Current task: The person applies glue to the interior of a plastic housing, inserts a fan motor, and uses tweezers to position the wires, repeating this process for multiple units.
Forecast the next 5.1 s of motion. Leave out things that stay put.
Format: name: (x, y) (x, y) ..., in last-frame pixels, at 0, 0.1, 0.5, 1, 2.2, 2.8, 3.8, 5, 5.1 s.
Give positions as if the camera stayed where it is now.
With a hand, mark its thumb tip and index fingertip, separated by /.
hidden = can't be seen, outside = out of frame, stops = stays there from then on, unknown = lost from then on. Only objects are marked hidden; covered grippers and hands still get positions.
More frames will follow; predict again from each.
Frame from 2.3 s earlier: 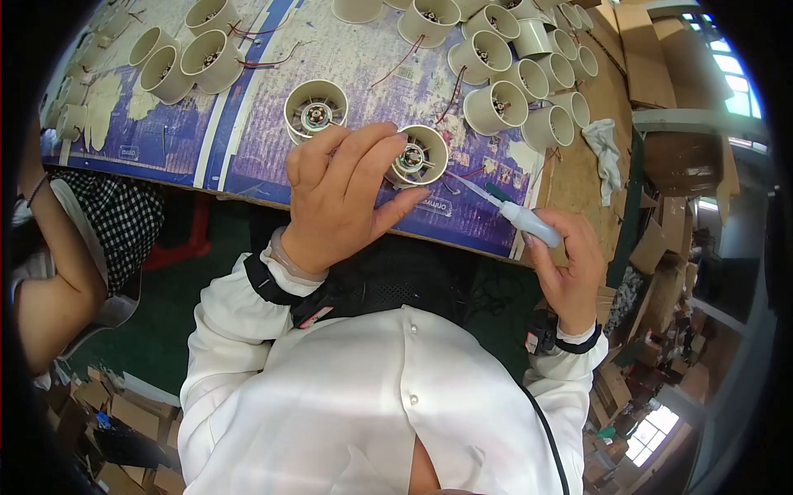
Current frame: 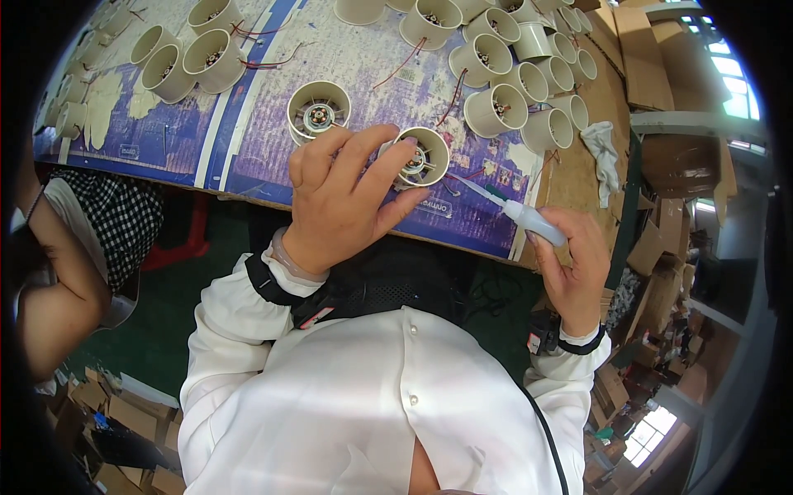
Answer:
cream plastic motor housing: (318, 113) (318, 113) (318, 113) (318, 113) (287, 151) (291, 153) (297, 164) stops
glue bottle with long nozzle: (533, 223) (533, 223) (545, 228) (558, 234) (435, 224) (439, 222) (446, 221) (464, 224) (486, 227)

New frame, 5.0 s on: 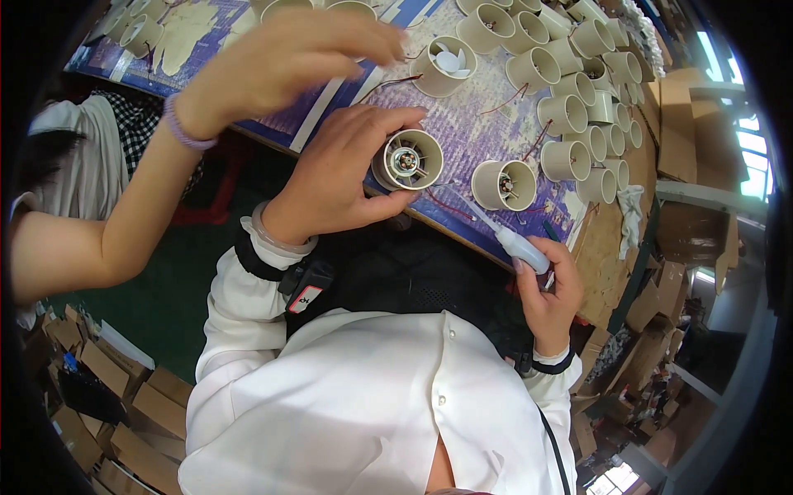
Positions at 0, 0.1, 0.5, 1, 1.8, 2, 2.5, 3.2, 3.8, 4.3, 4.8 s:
cream plastic motor housing: (506, 186) (506, 186) (506, 186) (507, 176) (288, 70) (301, 62) (309, 63) stops
cream plastic motor housing: (409, 160) (408, 160) (426, 166) hidden hidden hidden (253, 86) stops
cream housing with white fan blades: (445, 66) (445, 66) (445, 66) (445, 66) (445, 66) (445, 66) (469, 125) (468, 159) (477, 171) (463, 163) (464, 168)
glue bottle with long nozzle: (520, 249) (535, 256) (581, 239) (586, 244) (582, 236) (580, 239) (571, 245) (558, 246) (550, 263) (534, 262) (534, 260)
left hand: (405, 192)/(416, 116) (409, 193)/(421, 116) (418, 197)/(431, 125) (497, 203)/(518, 153) (288, 86)/(294, 35) (306, 75)/(317, 16) (467, 151)/(480, 99) (413, 134)/(415, 50) (472, 198)/(501, 134) (467, 198)/(477, 128) (462, 202)/(480, 130)
right hand: (522, 260)/(531, 243) (535, 266)/(541, 247) (585, 252)/(572, 221) (588, 256)/(580, 228) (588, 248)/(578, 223) (586, 250)/(577, 221) (575, 257)/(564, 229) (562, 258)/(553, 228) (550, 274)/(547, 248) (533, 273)/(534, 251) (531, 271)/(534, 249)

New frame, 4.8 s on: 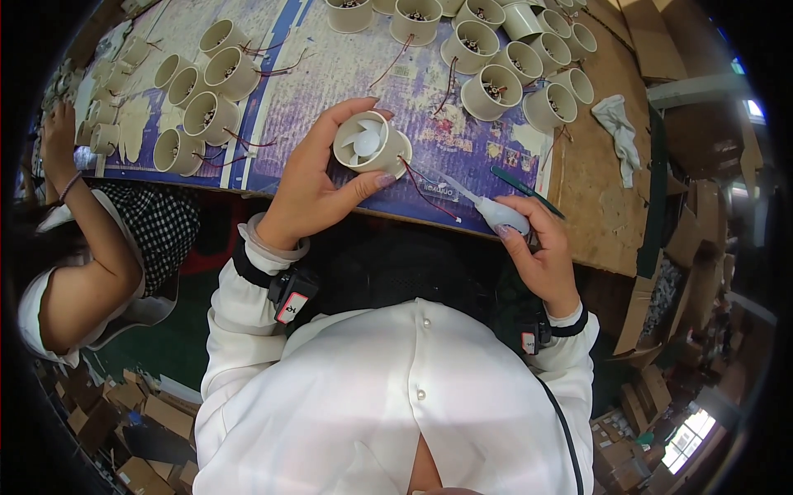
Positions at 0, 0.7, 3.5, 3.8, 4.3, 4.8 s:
cream housing with white fan blades: (370, 145) (369, 146) hidden (367, 146) (350, 152) (346, 153)
glue bottle with long nozzle: (502, 217) (509, 218) (513, 214) (527, 220) (568, 206) (550, 207)
right hand: (501, 229)/(499, 204) (511, 233)/(513, 201) (536, 236)/(523, 196) (531, 235)/(536, 200) (570, 223)/(561, 180) (548, 219)/(544, 176)

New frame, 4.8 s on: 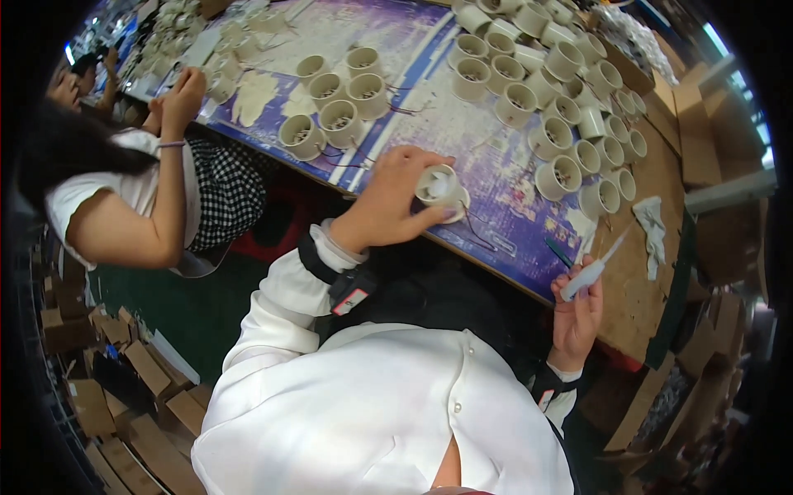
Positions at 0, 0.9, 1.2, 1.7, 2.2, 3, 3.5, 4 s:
cream housing with white fan blades: (441, 193) (381, 122) (381, 122) (381, 122) (381, 122) (381, 122) hidden hidden
glue bottle with long nozzle: (582, 280) (594, 278) (628, 283) (632, 277) stops
cream plastic motor housing: (559, 177) (559, 177) (559, 177) (559, 177) (558, 177) (475, 202) (472, 210) (475, 218)
left hand: (443, 215)/(444, 165) (373, 145)/(307, 98) (370, 148)/(291, 106) (454, 190)/(446, 134) (462, 198)/(458, 152) (479, 238)/(484, 163) (480, 241)/(486, 184) (480, 243)/(492, 194)
right hand: (579, 288)/(582, 254) (589, 289)/(594, 256) (620, 291)/(632, 271) (628, 282)/(644, 274) (559, 196)/(561, 175) (505, 231)/(508, 215) (500, 232)/(502, 221) (501, 240)/(503, 228)

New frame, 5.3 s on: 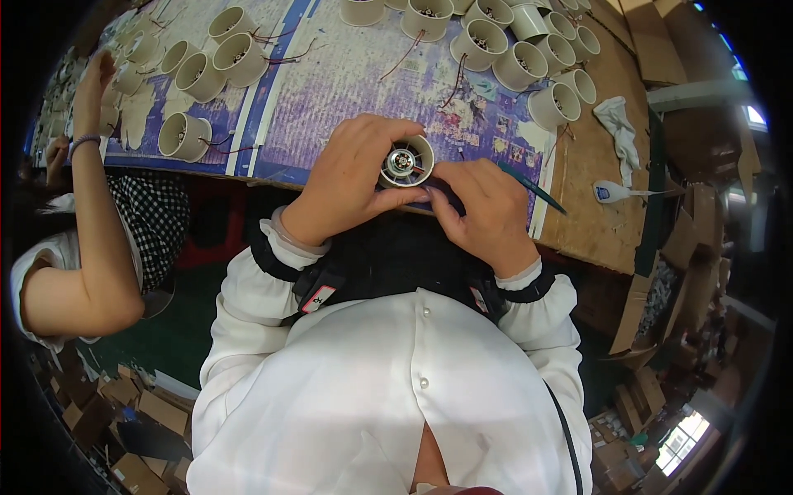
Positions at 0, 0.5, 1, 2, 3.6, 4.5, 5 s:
cream plastic motor housing: (405, 161) (406, 160) (405, 156) (399, 155) (411, 160) (408, 157) (406, 136)
dark green tweezers: (533, 187) (533, 187) (533, 187) (533, 187) (533, 187) (542, 147) (496, 116)
left hand: (421, 195)/(418, 133) (420, 191)/(419, 134) (418, 169)/(420, 128) (411, 170)/(409, 123) (424, 169)/(422, 132) (424, 169)/(422, 132) (419, 152)/(418, 100)
right hand: (444, 187)/(439, 174) (444, 185)/(441, 174) (444, 189)/(442, 177) (436, 193)/(426, 178) (490, 201)/(481, 180) (520, 157)/(520, 138) (468, 126)/(465, 112)

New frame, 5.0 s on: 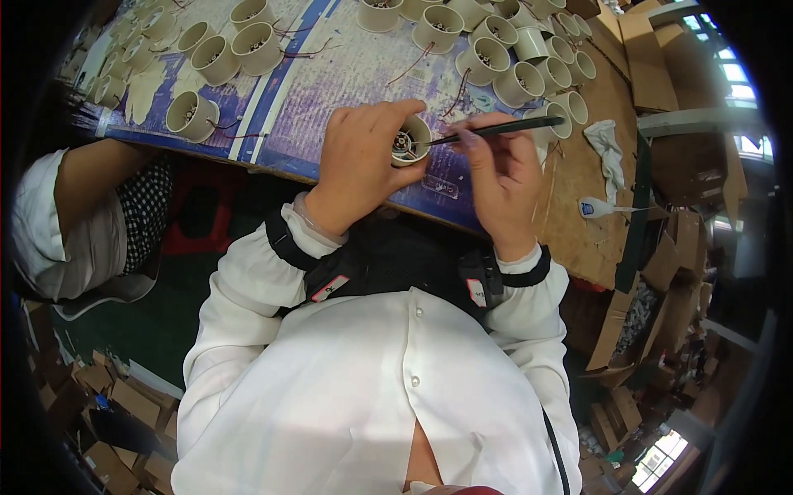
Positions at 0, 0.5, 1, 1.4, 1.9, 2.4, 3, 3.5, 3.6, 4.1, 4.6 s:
cream plastic motor housing: (408, 141) (404, 130) (403, 131) (403, 130) (403, 130) (404, 131) (403, 133) (403, 126) (403, 122) (403, 137) (400, 131)
dark green tweezers: (496, 129) (457, 109) (447, 110) (451, 109) (447, 111) (455, 113) (439, 132) (449, 112) (456, 106) (444, 129) (451, 119)
left hand: (418, 158)/(423, 108) (410, 148)/(412, 96) (413, 148)/(411, 99) (413, 151)/(410, 99) (413, 149)/(410, 100) (413, 150)/(410, 100) (413, 153)/(409, 103) (414, 146)/(410, 96) (412, 144)/(407, 94) (417, 157)/(410, 108) (409, 157)/(405, 103)
right hand: (469, 136)/(467, 123) (430, 127)/(430, 116) (423, 127)/(424, 114) (424, 128)/(425, 115) (422, 127)/(423, 116) (427, 129)/(426, 120) (419, 137)/(418, 128) (426, 128)/(426, 119) (426, 126)/(427, 117) (426, 137)/(429, 131) (436, 129)/(432, 122)

